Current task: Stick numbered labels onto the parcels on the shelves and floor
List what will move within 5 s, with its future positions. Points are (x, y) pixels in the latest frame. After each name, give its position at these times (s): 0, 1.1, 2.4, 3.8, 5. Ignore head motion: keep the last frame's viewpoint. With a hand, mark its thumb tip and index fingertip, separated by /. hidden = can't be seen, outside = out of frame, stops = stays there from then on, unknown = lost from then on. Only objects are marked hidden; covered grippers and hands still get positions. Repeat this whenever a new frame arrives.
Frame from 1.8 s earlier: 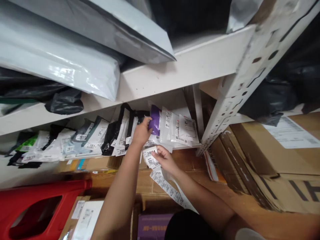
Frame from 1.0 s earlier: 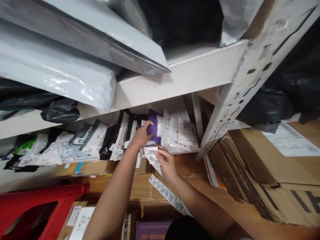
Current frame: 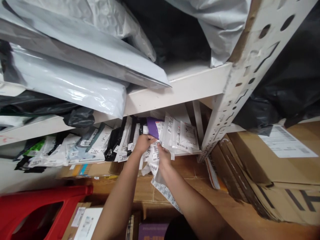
strip of numbered labels: (154, 162) (159, 169) (157, 169) (167, 178) (174, 179)
left hand: (157, 140)/(157, 140) (159, 142)/(159, 139) (157, 143)/(157, 140) (162, 168)/(161, 165) (169, 169)/(170, 169)
right hand: (157, 143)/(157, 149) (160, 156)/(163, 163) (158, 160)/(161, 166) (170, 160)/(169, 160) (173, 159)/(170, 162)

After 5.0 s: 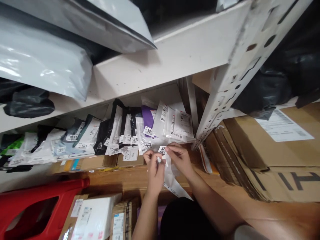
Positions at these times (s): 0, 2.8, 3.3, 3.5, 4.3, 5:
strip of numbered labels: (167, 170) (154, 161) (156, 165) (158, 165) (162, 165) (175, 165)
left hand: (162, 160)/(163, 160) (155, 140)/(154, 142) (157, 144)/(161, 140) (158, 144)/(162, 141) (162, 146)/(161, 147) (170, 161)/(173, 157)
right hand: (167, 149)/(163, 152) (154, 133)/(157, 134) (163, 138)/(165, 124) (171, 137)/(167, 126) (174, 135)/(172, 130) (174, 149)/(174, 148)

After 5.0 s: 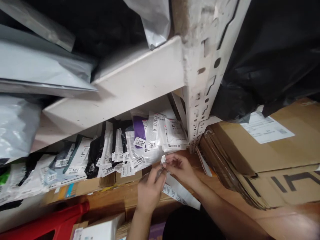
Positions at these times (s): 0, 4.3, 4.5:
left hand: (162, 176)/(166, 171) (156, 152)/(157, 152) (147, 160)/(158, 157)
right hand: (164, 163)/(165, 161) (176, 149)/(170, 142) (168, 170)/(167, 161)

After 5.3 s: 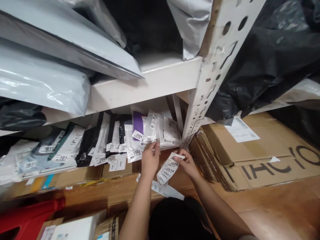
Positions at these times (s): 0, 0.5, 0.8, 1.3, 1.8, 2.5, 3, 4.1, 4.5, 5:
strip of numbered labels: (169, 169) (163, 162) (162, 161) (162, 162) (161, 159) (162, 156) (162, 155) (165, 157) (166, 156) (169, 161)
white mailer bag: (170, 132) (172, 129) (174, 129) (173, 131) (172, 129) (172, 126) (173, 126) (174, 125) stops
left hand: (159, 147)/(161, 144) (160, 141)/(169, 136) (162, 141)/(169, 137) (161, 142)/(167, 137) (161, 134)/(168, 132) (162, 126)/(163, 125) (162, 125)/(163, 124) (165, 137)/(167, 136) (167, 138)/(169, 133) (167, 138)/(168, 131)
right hand: (174, 158)/(178, 159) (165, 148)/(163, 150) (165, 142)/(165, 148) (164, 147)/(164, 150) (163, 141)/(162, 146) (164, 137)/(162, 145) (164, 137)/(163, 147) (167, 142)/(166, 145) (170, 138)/(169, 146) (170, 145)/(167, 147)

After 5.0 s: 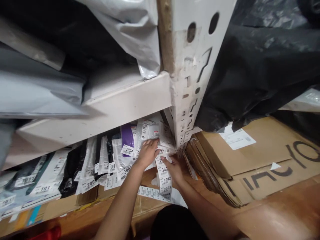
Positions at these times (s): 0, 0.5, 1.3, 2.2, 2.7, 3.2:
strip of numbered labels: (164, 175) (167, 185) (163, 166) (163, 168) (166, 176) (166, 162)
left hand: (160, 149)/(160, 142) (161, 147)/(167, 143) (162, 146)/(163, 147) (162, 145)/(160, 145) (163, 148)/(163, 141) (151, 148)/(145, 140)
right hand: (164, 158)/(162, 159) (167, 172)/(170, 179) (165, 151)/(163, 152) (164, 154)/(168, 160) (167, 170)/(166, 170) (162, 142)/(160, 143)

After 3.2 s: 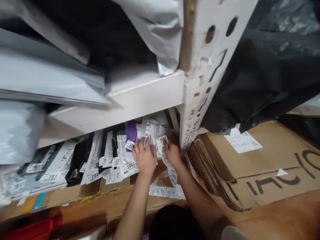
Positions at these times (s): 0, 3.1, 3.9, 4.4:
strip of numbered labels: (167, 161) outside outside outside
right hand: (165, 141)/(163, 142) outside outside outside

